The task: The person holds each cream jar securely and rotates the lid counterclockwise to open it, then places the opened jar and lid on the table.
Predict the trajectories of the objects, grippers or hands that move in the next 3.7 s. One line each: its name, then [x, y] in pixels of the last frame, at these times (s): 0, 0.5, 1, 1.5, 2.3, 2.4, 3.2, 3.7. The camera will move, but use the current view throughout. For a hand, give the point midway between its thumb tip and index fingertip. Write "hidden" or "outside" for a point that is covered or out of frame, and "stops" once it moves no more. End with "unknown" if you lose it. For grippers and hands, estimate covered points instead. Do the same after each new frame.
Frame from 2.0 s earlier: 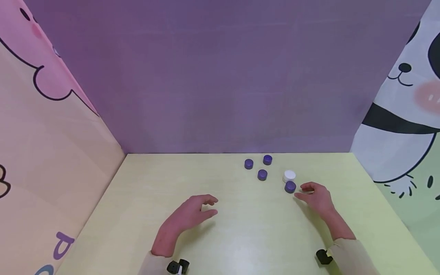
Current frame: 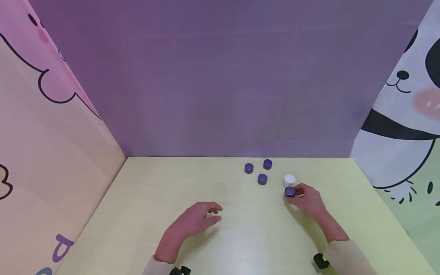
small purple cream jar: [290, 194] [279, 197] [266, 199] [260, 203] [250, 207] [249, 208] [245, 215] [240, 213]
purple jar lid with white liner: [290, 191] [279, 193] [265, 195] [259, 199] [246, 204] [244, 205] [239, 214] [235, 214]
left hand: [216, 212] [217, 210] [222, 210] [228, 209] [231, 206] [233, 206] [237, 215] [233, 214]
right hand: [281, 194] [271, 195] [258, 199] [251, 202] [241, 207] [240, 207] [233, 215] [231, 215]

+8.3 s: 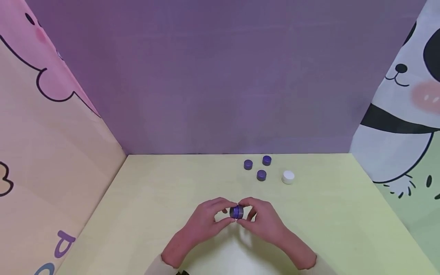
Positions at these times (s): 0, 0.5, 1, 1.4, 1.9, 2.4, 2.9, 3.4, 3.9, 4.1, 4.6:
purple jar lid with white liner: [233, 212] [234, 212] [233, 213] [231, 213] [232, 213] [231, 213] [229, 212] [223, 211] [216, 205] [210, 203] [195, 198]
left hand: [230, 211] [231, 211] [227, 212] [226, 212] [227, 213] [227, 212] [227, 211] [220, 210] [213, 203] [207, 203] [192, 197]

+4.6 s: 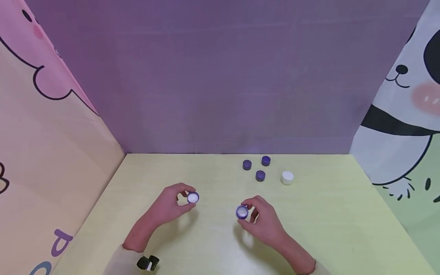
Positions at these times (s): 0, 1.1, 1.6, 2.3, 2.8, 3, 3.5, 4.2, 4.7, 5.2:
small purple cream jar: [242, 212] [246, 215] [248, 216] [248, 217] [248, 217] [248, 217] [249, 217] [255, 212] [272, 200] [294, 186]
purple jar lid with white liner: [193, 198] [173, 177] [164, 176] [152, 178] stops
left hand: [190, 197] [170, 177] [161, 175] [151, 177] [150, 178] [150, 179] [150, 175] [169, 180] [189, 200] [204, 213]
right hand: [233, 212] [238, 215] [239, 216] [239, 216] [240, 217] [240, 217] [240, 217] [247, 213] [262, 200] [285, 187]

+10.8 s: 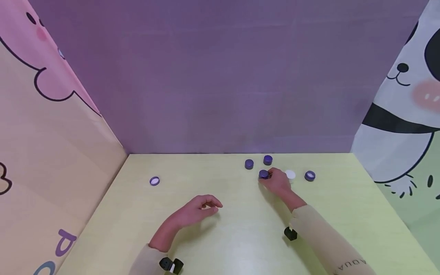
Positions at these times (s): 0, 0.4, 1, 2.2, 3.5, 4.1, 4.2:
small purple cream jar: [264, 175] [258, 179] [251, 193] [238, 208] stops
left hand: [214, 206] [216, 207] [221, 207] [234, 207] [232, 208] stops
right hand: [257, 176] [251, 180] [244, 194] [232, 208] stops

